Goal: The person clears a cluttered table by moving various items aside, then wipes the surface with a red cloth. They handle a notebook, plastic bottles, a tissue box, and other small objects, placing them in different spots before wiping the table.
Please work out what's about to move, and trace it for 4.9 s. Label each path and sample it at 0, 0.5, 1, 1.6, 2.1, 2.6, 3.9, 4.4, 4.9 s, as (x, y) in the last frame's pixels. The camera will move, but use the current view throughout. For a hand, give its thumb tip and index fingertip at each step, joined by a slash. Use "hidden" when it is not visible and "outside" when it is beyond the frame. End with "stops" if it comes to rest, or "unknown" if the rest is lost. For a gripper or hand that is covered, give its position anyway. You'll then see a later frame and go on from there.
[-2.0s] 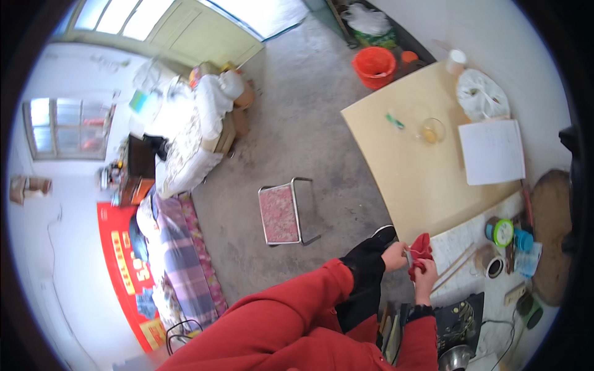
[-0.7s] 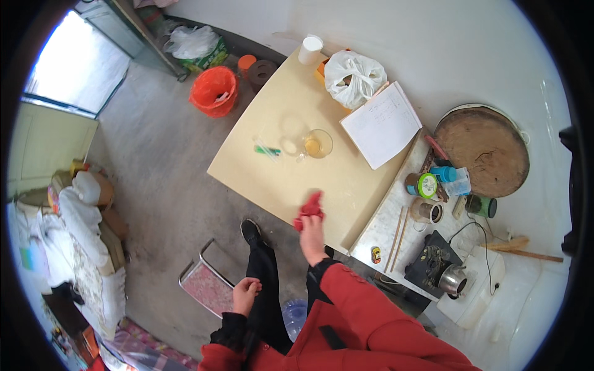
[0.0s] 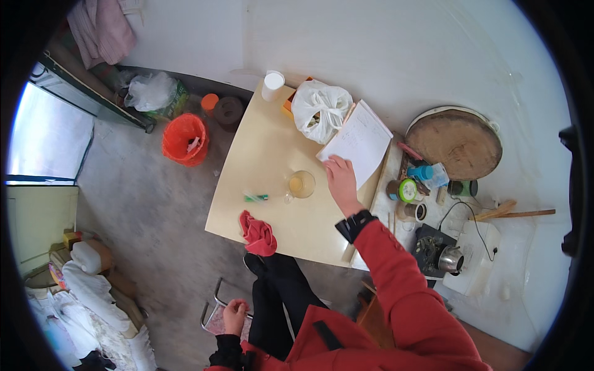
red cloth: (258, 235) (258, 235) (258, 235) (258, 235) (258, 235) (258, 235) (266, 237) (112, 337) (89, 336)
white paper notepad: (358, 143) (358, 143) (358, 143) (358, 143) (358, 143) (353, 157) (200, 346) outside outside
left hand: (243, 304)/(245, 303) (247, 300)/(249, 298) (247, 299)/(249, 297) (252, 294)/(254, 292) (254, 292)/(255, 291) (253, 292)/(254, 291) outside/(201, 357) outside outside
right hand: (327, 169)/(326, 164) (328, 140)/(327, 130) (342, 122)/(343, 111) (343, 123)/(342, 115) (352, 114)/(348, 108) (372, 136)/(381, 131) (264, 238)/(257, 226) (111, 346)/(98, 335) (85, 346)/(79, 339)

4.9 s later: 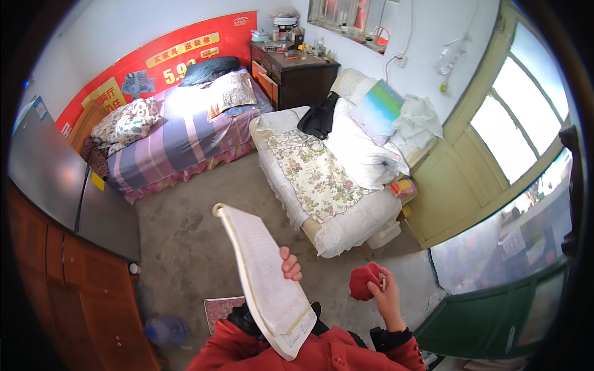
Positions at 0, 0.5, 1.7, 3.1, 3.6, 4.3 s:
red cloth: (364, 281) (319, 231) (278, 111) (286, 68) stops
white paper notepad: (265, 280) (208, 241) (179, 94) (242, 54) (234, 58) (227, 64)
peach-colored pen: hidden hidden hidden (258, 60) (245, 68) (235, 77)
orange lighter: hidden hidden (292, 58) (292, 58) (292, 63) (279, 54)
left hand: (261, 256)/(279, 260) (208, 224)/(216, 220) (182, 100)/(188, 97) (244, 58)/(250, 59) (233, 67)/(237, 66) (223, 76)/(228, 74)
right hand: (368, 283)/(376, 271) (325, 225)/(327, 214) (275, 96)/(279, 96) (263, 60)/(263, 61) (296, 67)/(295, 65) (288, 58)/(288, 58)

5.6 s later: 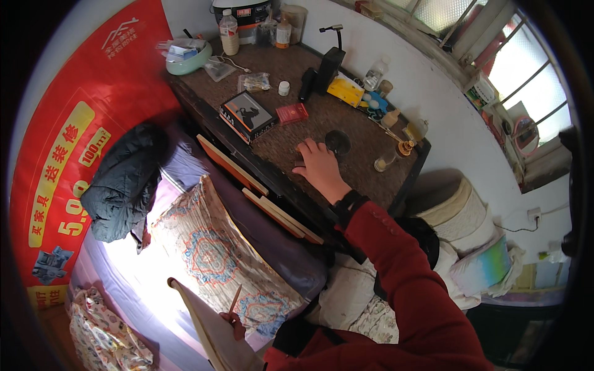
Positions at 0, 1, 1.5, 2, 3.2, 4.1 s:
red cloth: hidden (370, 184) (366, 145) (425, 180) (425, 180) (408, 170)
white paper notepad: (213, 329) (214, 314) (222, 308) (239, 301) (350, 242) (345, 222)
peach-colored pen: (235, 300) (243, 290) (259, 285) (281, 279) hidden hidden
glass bottle with gold cap: (394, 156) (394, 156) (394, 156) (393, 154) (370, 132) (370, 132)
left hand: (211, 322)/(225, 316) (214, 312)/(227, 305) (223, 308)/(241, 303) (238, 297)/(255, 292) (337, 242)/(332, 232) (333, 221)/(326, 210)
right hand: (301, 166)/(304, 145) (343, 185)/(345, 169) (330, 149)/(333, 134) (371, 171)/(389, 162) (363, 232)/(355, 224) (404, 184)/(404, 176)

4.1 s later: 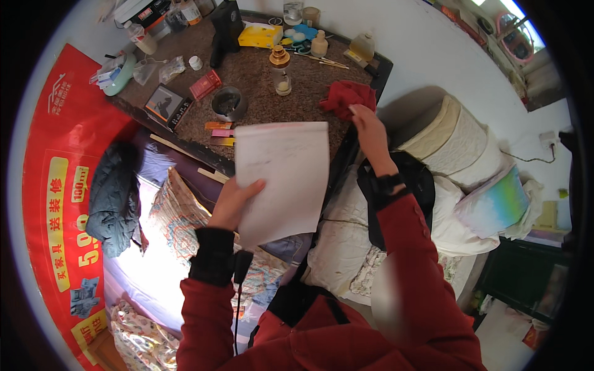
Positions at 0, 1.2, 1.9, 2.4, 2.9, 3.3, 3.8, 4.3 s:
white paper notepad: (282, 181) (302, 161) stops
flat bottle of yellowish liquid: (362, 46) (362, 46) (390, 39) (307, 78) stops
small beige bottle: (319, 44) (319, 44) (319, 44) (319, 44) (319, 46) (316, 50) (312, 57) (312, 57)
left hand: (262, 184)/(262, 172) (209, 172)/(214, 177) (212, 175)/(213, 179) (208, 170)/(215, 177) (208, 175)/(216, 180) stops
right hand: (356, 117)/(353, 107) (372, 77)/(380, 66) (392, 42)/(396, 40) (310, 89)/(313, 74) (328, 49)/(322, 37) (324, 61)/(314, 53) (328, 51)/(322, 41) (324, 51)/(314, 37)

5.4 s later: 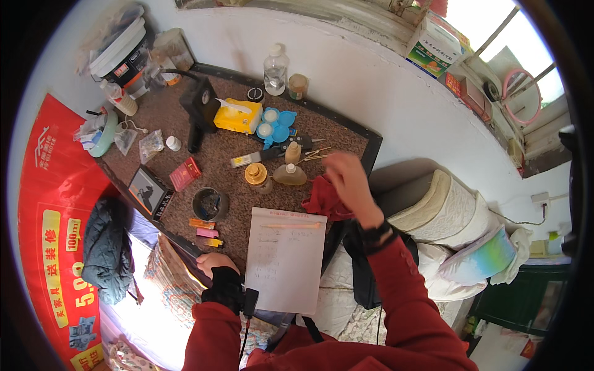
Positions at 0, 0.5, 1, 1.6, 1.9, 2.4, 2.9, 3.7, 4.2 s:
red cloth: (324, 198) (349, 136) (336, 123) (356, 163) (345, 195) (319, 197) stops
blue flower-shaped plastic mold: (276, 125) (276, 125) (276, 125) (276, 125) (276, 125) (276, 125) (276, 127) (340, 134) (340, 134)
left hand: (197, 257)/(203, 258) (196, 257)/(203, 258) (202, 256)/(202, 258) (214, 250)/(202, 251) (213, 250)/(206, 253) (203, 251)/(208, 253) (204, 255)/(210, 258) stops
right hand: (325, 174)/(323, 163) (355, 137)/(356, 124) (325, 131)/(321, 119) (354, 185)/(354, 171) (350, 216)/(345, 201) (310, 137)/(311, 129) (291, 126)/(302, 128) (294, 129)/(300, 125) (294, 136)/(299, 131)

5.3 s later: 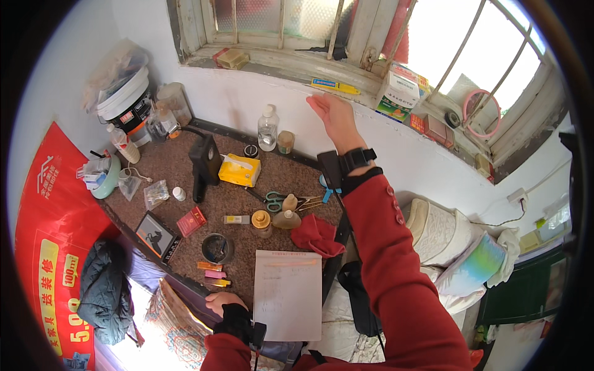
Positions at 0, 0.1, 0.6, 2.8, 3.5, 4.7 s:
small black rectangular device: hidden hidden hidden (297, 184) (324, 151) hidden
right hand: (327, 91)/(320, 93) (325, 107)/(319, 106) (239, 248)/(230, 237) (307, 188)/(304, 181) (330, 158)/(326, 155) (413, 100)/(415, 92)

